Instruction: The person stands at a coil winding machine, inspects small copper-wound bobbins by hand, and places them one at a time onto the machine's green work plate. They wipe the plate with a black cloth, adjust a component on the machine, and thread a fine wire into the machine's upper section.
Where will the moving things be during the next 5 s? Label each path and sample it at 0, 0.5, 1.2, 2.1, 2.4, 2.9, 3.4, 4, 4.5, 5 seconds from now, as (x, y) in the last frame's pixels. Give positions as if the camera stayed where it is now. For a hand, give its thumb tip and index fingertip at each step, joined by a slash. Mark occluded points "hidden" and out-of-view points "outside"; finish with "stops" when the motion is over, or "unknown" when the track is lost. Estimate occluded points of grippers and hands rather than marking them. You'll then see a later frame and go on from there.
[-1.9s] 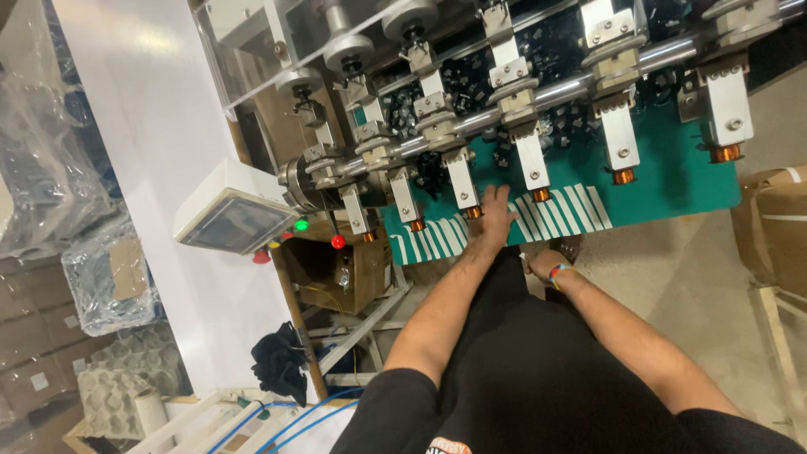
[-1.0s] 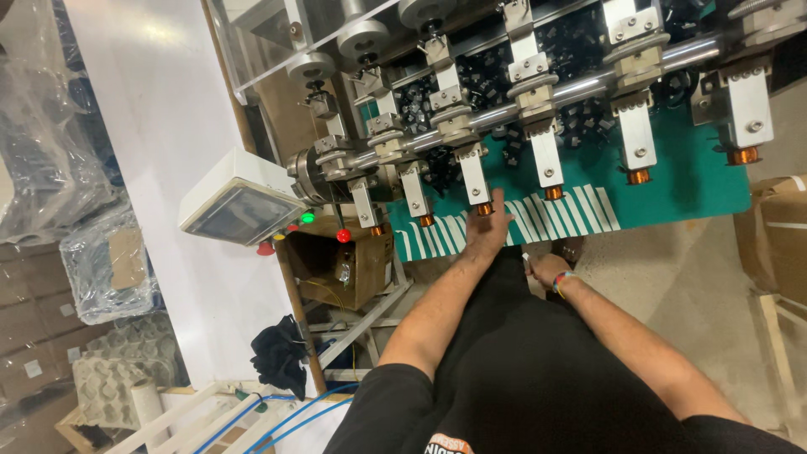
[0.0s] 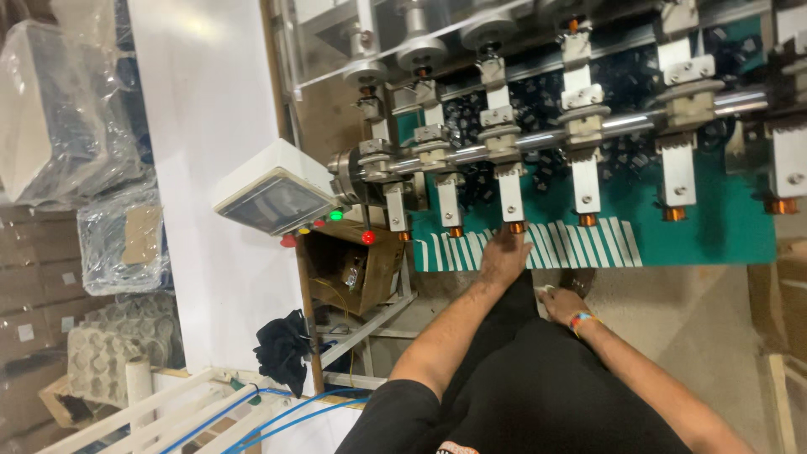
roll of masking tape: hidden (510, 198) (479, 182) stops
black-handled scissors: hidden hidden hidden (737, 124) (648, 295) outside outside outside (740, 76) outside
left hand: (531, 245)/(527, 226) (492, 297)/(485, 297) (502, 298)/(497, 300) (476, 287)/(477, 284) (521, 263)/(524, 272) (783, 7)/(759, 12) outside/(725, 1) outside/(795, 19) (648, 55)/(623, 70) (694, 35)/(684, 39)
right hand: (527, 286)/(534, 292) (511, 220)/(505, 207) (652, 296)/(649, 281) (669, 146)/(693, 132) (652, 302)/(658, 281) outside outside outside (763, 94)/(758, 38) outside

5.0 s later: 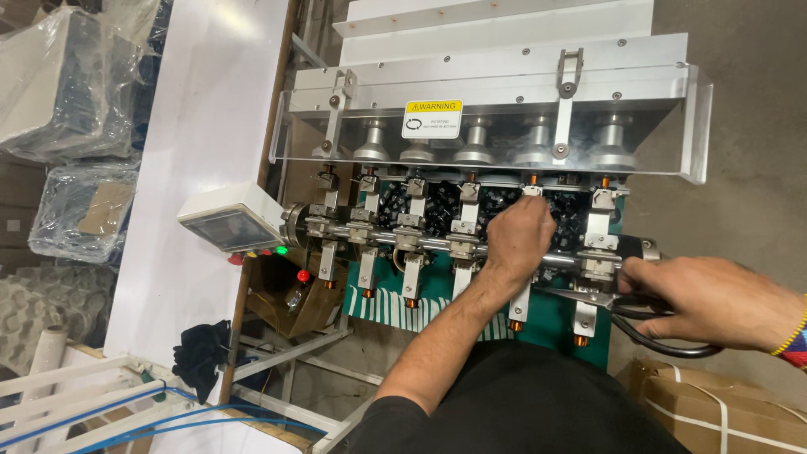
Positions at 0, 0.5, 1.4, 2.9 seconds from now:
black-handled scissors: (633, 308) (520, 246) (537, 292) (374, 228)
left hand: (550, 212)/(544, 212) (468, 201)/(454, 208) (464, 207)/(460, 205) (333, 190)/(330, 193)
right hand: (638, 327)/(631, 288) (521, 270)/(534, 225) (546, 308)/(539, 265) (375, 243)/(390, 210)

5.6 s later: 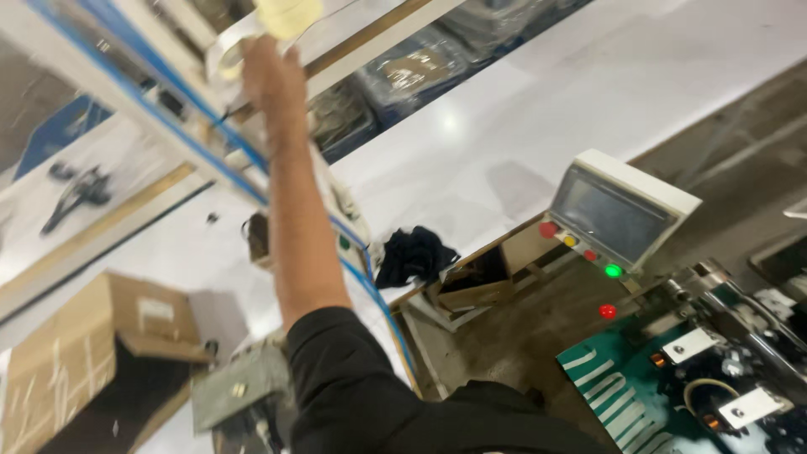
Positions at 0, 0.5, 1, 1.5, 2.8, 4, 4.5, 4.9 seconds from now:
left hand: (299, 38)/(276, 28) (296, 71)/(273, 72) (299, 54)/(290, 55) (408, 154)/(408, 150) (636, 312)/(646, 328) unknown

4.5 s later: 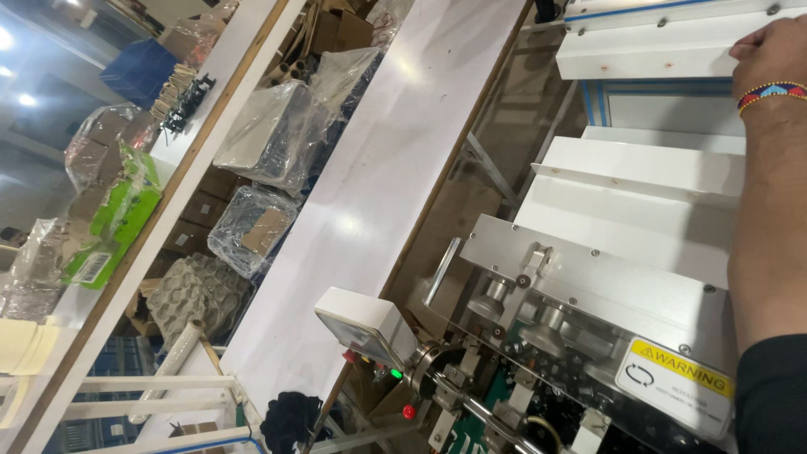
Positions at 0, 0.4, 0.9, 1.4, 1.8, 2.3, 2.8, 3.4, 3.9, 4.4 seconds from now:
fine copper wire: hidden hidden (488, 424) hidden hidden hidden hidden outside outside outside
right hand: (734, 47)/(732, 49) (767, 45)/(774, 48) outside (362, 429)/(345, 398) (328, 450)/(340, 435) outside/(490, 441) outside/(503, 443) outside/(468, 439) outside outside

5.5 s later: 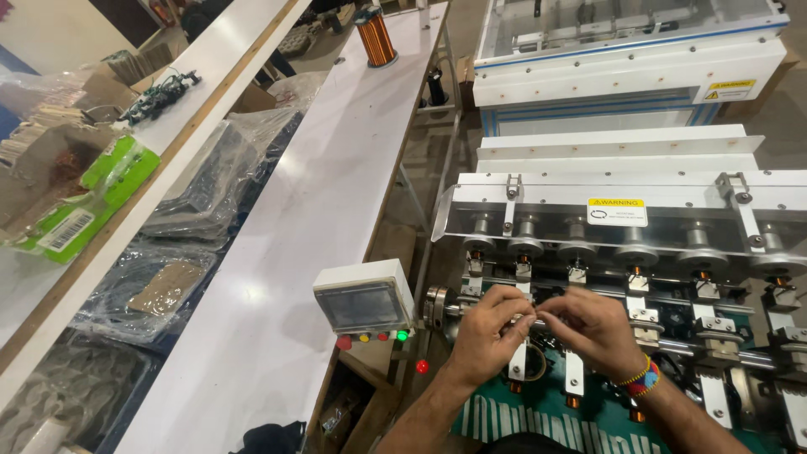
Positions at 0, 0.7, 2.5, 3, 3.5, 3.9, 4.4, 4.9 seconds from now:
fine copper wire: (536, 314) (506, 319) hidden hidden hidden hidden (520, 318) (606, 289)
left hand: (531, 323)/(530, 313) (500, 326)/(501, 319) unknown
right hand: (545, 324)/(543, 314) (512, 330)/(517, 320) (517, 319)/(518, 318) (513, 323)/(514, 316) (509, 327)/(515, 321) (510, 331)/(516, 327) (542, 339)/(545, 323) (650, 263)/(650, 255)

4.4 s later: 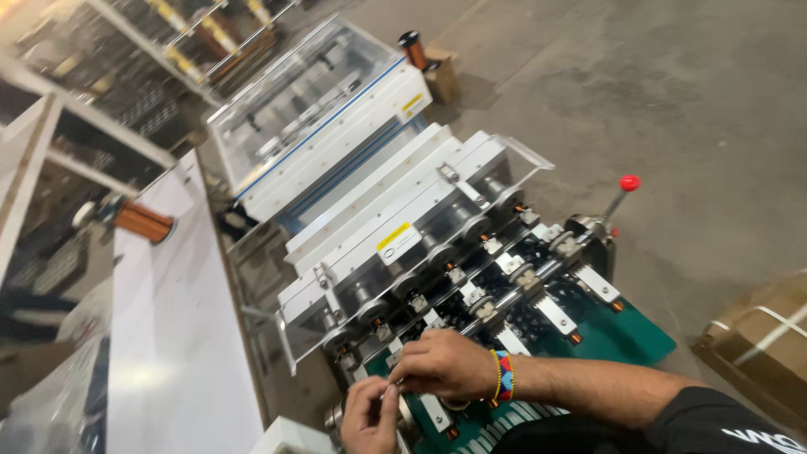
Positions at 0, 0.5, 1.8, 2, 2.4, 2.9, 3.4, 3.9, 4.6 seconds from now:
fine copper wire: (392, 382) (417, 312) (345, 174) (349, 171) (344, 173) (351, 172) (346, 183) (348, 197) (358, 236)
left hand: (391, 391)/(389, 388) (416, 353)/(416, 345) (353, 211)/(356, 212) (354, 215)/(357, 215) (351, 212)/(355, 215) (357, 218)/(359, 218) (357, 224)/(355, 228) (353, 239)/(357, 242) (328, 256)/(328, 254)
right hand: (406, 394)/(398, 379) (422, 272)/(417, 268) (359, 135)/(362, 137) (360, 135)/(363, 137) (361, 136)/(364, 138) (361, 139)/(364, 140) (353, 161)/(356, 163) (346, 176)/(347, 173) (343, 179)/(339, 168)

